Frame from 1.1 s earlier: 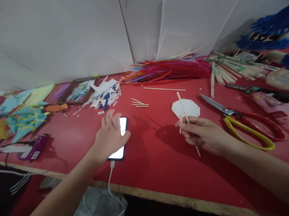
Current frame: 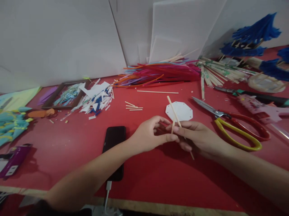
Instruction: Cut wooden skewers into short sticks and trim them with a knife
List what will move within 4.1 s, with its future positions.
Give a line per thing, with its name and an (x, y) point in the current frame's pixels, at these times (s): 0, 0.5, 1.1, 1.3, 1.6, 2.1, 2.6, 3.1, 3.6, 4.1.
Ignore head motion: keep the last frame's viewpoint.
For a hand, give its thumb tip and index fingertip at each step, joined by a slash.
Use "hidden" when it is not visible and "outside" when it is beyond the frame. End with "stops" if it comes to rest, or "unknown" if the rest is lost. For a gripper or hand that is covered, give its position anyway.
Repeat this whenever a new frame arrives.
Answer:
long wooden skewer: (181, 127) (197, 111) (196, 107) (184, 102) (153, 98) (147, 102) (178, 131) (138, 123) (165, 110) (155, 110)
short wooden stick: (173, 128) (168, 124) (175, 132) (175, 127) (161, 105) (152, 102) (189, 81) (177, 88) (167, 93) (158, 98)
short wooden stick: (136, 110) (136, 110) (136, 110) (136, 110) (136, 110) (136, 110) (136, 110) (139, 108) (143, 107) (169, 129)
left hand: (179, 138)/(169, 128) (172, 133)/(170, 132) (174, 139)/(172, 142) (165, 126)/(167, 129) (159, 115)/(155, 113) (157, 115)/(155, 114) (168, 126)/(162, 127) (128, 115)/(140, 110) (164, 127)/(172, 131) (162, 123)/(164, 122)
right hand: (171, 128)/(172, 135) (191, 109)/(186, 124) (168, 130)/(169, 125) (174, 118)/(175, 114) (155, 100)/(158, 101) (153, 99)/(152, 101) (188, 82)/(193, 78) (151, 104)/(149, 106) (146, 106)/(145, 108) (171, 131)/(166, 129)

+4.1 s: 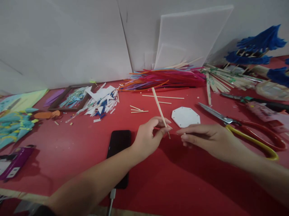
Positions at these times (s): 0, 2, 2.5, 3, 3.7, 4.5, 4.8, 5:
long wooden skewer: (162, 114) (183, 124) (181, 119) (190, 124) (196, 127) (195, 124) (231, 105) (242, 76)
scissors with red and yellow handles: (235, 125) (226, 122) hidden hidden (216, 140) (214, 142) (237, 128) (255, 115)
short wooden stick: (177, 134) (168, 142) hidden hidden hidden hidden (176, 136) (176, 138)
left hand: (170, 127)/(171, 127) (177, 139)/(175, 139) (175, 139)/(173, 139) (171, 142)/(175, 140) (169, 143)/(175, 142) (172, 142)/(176, 141) (177, 138)/(178, 139) (177, 137)/(181, 140)
right hand: (179, 136)/(173, 134) (232, 132)/(224, 139) unknown

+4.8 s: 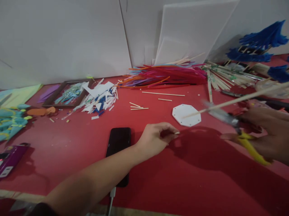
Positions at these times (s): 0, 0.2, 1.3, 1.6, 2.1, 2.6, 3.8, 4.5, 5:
long wooden skewer: (233, 102) (247, 72) (220, 84) (223, 88) (238, 118) (238, 114) (240, 127) (247, 128) (249, 129)
scissors with red and yellow handles: (238, 125) (257, 111) (210, 135) (209, 138) (205, 146) (204, 145) (205, 150) (207, 148) (208, 149)
short wooden stick: (177, 133) (177, 135) (141, 109) stops
left hand: (177, 135)/(178, 136) (178, 134)/(182, 137) (178, 121)/(175, 119) (181, 127)/(173, 126) (188, 141)/(184, 139) (190, 141)/(184, 140) (194, 142)/(189, 143) (191, 140)/(190, 145) (191, 141)/(191, 145)
right hand: (223, 136)/(232, 128) (230, 118)/(234, 121) (199, 140)/(215, 141) (198, 143)/(207, 140) (194, 149)/(197, 141) (204, 147)/(205, 145) (205, 147)/(200, 143) (203, 148)/(206, 143) (204, 148)/(207, 142)

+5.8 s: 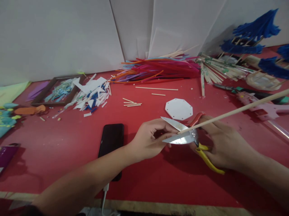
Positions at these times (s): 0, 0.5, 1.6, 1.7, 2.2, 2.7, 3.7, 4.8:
long wooden skewer: (230, 113) (230, 111) (203, 97) (202, 96) (181, 99) (177, 100) (176, 94) (214, 115)
scissors with red and yellow handles: (196, 140) (197, 140) (181, 127) (178, 125) (169, 125) (165, 125) (167, 124) (188, 135)
left hand: (179, 137)/(178, 139) (187, 141)/(178, 138) (163, 121)/(162, 120) (160, 118)/(159, 114) (175, 124)/(171, 132) (166, 124)/(165, 133) (173, 124)/(170, 129) (171, 134)/(169, 131)
right hand: (192, 138)/(193, 132) (192, 142)/(199, 138) (192, 128)/(188, 130) (191, 127)/(188, 129) (183, 130)/(180, 131) (178, 127)/(176, 132) (176, 128)/(173, 127) (197, 139)/(186, 124)

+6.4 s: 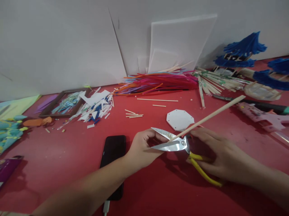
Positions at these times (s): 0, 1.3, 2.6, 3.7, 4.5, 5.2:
long wooden skewer: (205, 119) (222, 119) (223, 123) (188, 106) (203, 146) (204, 149)
scissors with red and yellow handles: (188, 148) (193, 150) (190, 148) (218, 119) (215, 120) (215, 120)
left hand: (175, 151)/(168, 145) (168, 154)/(176, 152) (167, 144)/(171, 154) (165, 131)/(164, 137) (168, 151)/(171, 153) (167, 153)/(169, 155)
right hand: (193, 152)/(184, 135) (194, 153)/(196, 150) (188, 150)/(191, 144) (213, 122)/(231, 131) (188, 148)/(182, 152) (188, 150)/(181, 154)

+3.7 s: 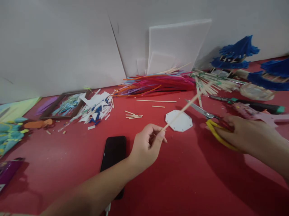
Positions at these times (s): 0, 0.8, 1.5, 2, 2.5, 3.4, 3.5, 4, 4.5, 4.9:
long wooden skewer: (186, 107) (201, 145) (202, 148) (202, 149) (202, 149) (197, 148) (197, 148) (199, 145) (201, 151) (234, 128)
short wooden skewer tip: hidden hidden hidden hidden hidden hidden hidden hidden (163, 137) (157, 120)
left hand: (164, 132)/(163, 137) (167, 151)/(170, 153) (166, 153)/(168, 155) (166, 152)/(168, 154) (165, 151)/(168, 152) (162, 151)/(165, 151) (162, 150)/(165, 151) (162, 148)/(165, 151) (168, 132)/(166, 138) (157, 120)/(160, 120)
right hand: (210, 122)/(227, 130) (186, 147)/(181, 152) (186, 150)/(180, 153) (186, 150)/(179, 153) (184, 149)/(180, 153) (182, 147)/(179, 154) (181, 147)/(178, 153) (181, 147)/(175, 151) (189, 136)/(183, 131) (198, 130)/(191, 132)

